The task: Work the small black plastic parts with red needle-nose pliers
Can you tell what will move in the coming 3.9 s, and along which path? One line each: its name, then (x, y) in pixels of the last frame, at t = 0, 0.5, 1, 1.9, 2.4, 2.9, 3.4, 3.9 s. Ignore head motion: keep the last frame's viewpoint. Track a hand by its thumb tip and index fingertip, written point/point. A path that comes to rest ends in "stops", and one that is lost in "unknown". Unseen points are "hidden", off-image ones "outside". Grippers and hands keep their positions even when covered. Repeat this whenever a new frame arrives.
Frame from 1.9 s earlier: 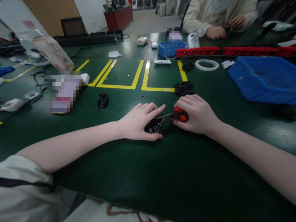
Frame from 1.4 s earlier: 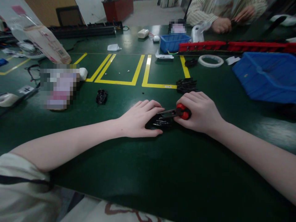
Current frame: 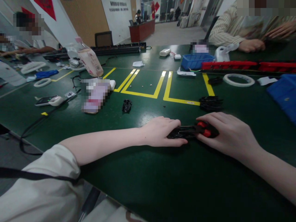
red needle-nose pliers: (202, 129) (205, 132) (223, 138) (211, 144) (213, 143) (213, 143) (215, 144) (212, 144)
right hand: (198, 131)/(197, 122) (204, 139)/(199, 117) (219, 144)/(221, 128) (209, 153)/(211, 136) (209, 150)/(214, 135) (210, 150)/(213, 135) (211, 150)/(216, 134) (210, 151)/(212, 134)

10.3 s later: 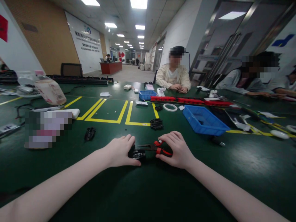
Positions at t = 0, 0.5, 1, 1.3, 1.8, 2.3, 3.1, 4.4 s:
red needle-nose pliers: (157, 148) (159, 146) (157, 150) (157, 150) (157, 150) (159, 148) (156, 151) (155, 154)
small black plastic part: (137, 154) (137, 152) (136, 150) (136, 151) (139, 148) (136, 149) (137, 151) (137, 152)
left hand: (140, 162)/(133, 145) (140, 163)/(137, 147) (139, 157)/(134, 148) (138, 157)/(133, 149) (139, 154)/(138, 146) (141, 155)/(136, 148) (141, 158)/(133, 149) (141, 159)/(136, 151)
right hand: (157, 154)/(159, 141) (159, 152)/(160, 139) (158, 155)/(157, 141) (157, 156)/(157, 143) (157, 155)/(157, 145) (161, 152)/(160, 144) (156, 159)/(153, 145) (155, 162)/(153, 148)

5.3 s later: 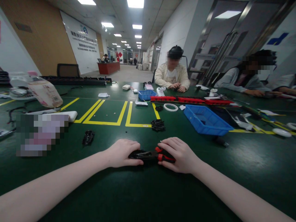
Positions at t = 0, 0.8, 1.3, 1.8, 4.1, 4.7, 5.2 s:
red needle-nose pliers: (159, 155) (159, 155) (159, 154) (158, 155) (161, 152) (161, 147) (162, 145)
small black plastic part: (138, 155) (139, 155) (140, 156) (139, 155) (138, 162) stops
right hand: (160, 161)/(158, 146) (159, 162)/(159, 150) (164, 153)/(160, 149) (163, 152)/(159, 149) (170, 153)/(169, 151) (167, 154)/(163, 134) (167, 152)/(169, 127)

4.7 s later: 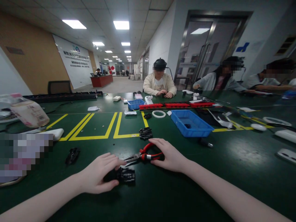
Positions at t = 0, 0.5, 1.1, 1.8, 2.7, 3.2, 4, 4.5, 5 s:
red needle-nose pliers: (146, 155) (147, 153) (145, 157) (154, 161) (149, 172) (150, 171) (149, 180) (148, 177) (148, 182)
small black plastic part: (124, 175) (123, 174) (118, 176) (111, 172) (112, 176) (114, 174) (114, 179) stops
left hand: (117, 181)/(125, 167) (122, 190)/(130, 160) (122, 191)/(127, 164) (115, 184)/(122, 168) (116, 193)/(123, 170) (117, 192)/(125, 162) (116, 197)/(125, 167) (117, 197)/(126, 165) (118, 199)/(127, 166)
right hand: (153, 161)/(148, 142) (152, 159)/(153, 133) (148, 169)/(149, 147) (158, 172)/(157, 149) (154, 182)/(153, 158) (154, 181)/(153, 157) (157, 195)/(147, 164) (154, 186)/(146, 163) (153, 193)/(146, 168)

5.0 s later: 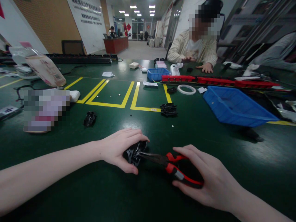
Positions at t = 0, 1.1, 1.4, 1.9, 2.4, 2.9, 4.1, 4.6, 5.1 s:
red needle-nose pliers: (174, 165) (174, 164) (175, 165) (175, 166) (175, 164) (175, 166) (173, 163) (173, 161) (176, 159)
left hand: (139, 176)/(148, 142) (140, 174)/(148, 143) (140, 175)/(149, 141) (139, 178)/(149, 144) (140, 174)/(151, 139) (138, 179)/(148, 145) (147, 175)/(150, 140) (144, 172)/(149, 142) (143, 170)/(146, 145)
right hand: (178, 177)/(173, 150) (178, 175)/(174, 152) (179, 175)/(174, 153) (179, 175)/(175, 152) (179, 174)/(175, 153) (180, 175)/(175, 153) (177, 173)/(173, 152) (178, 171)/(174, 149) (179, 168)/(175, 147)

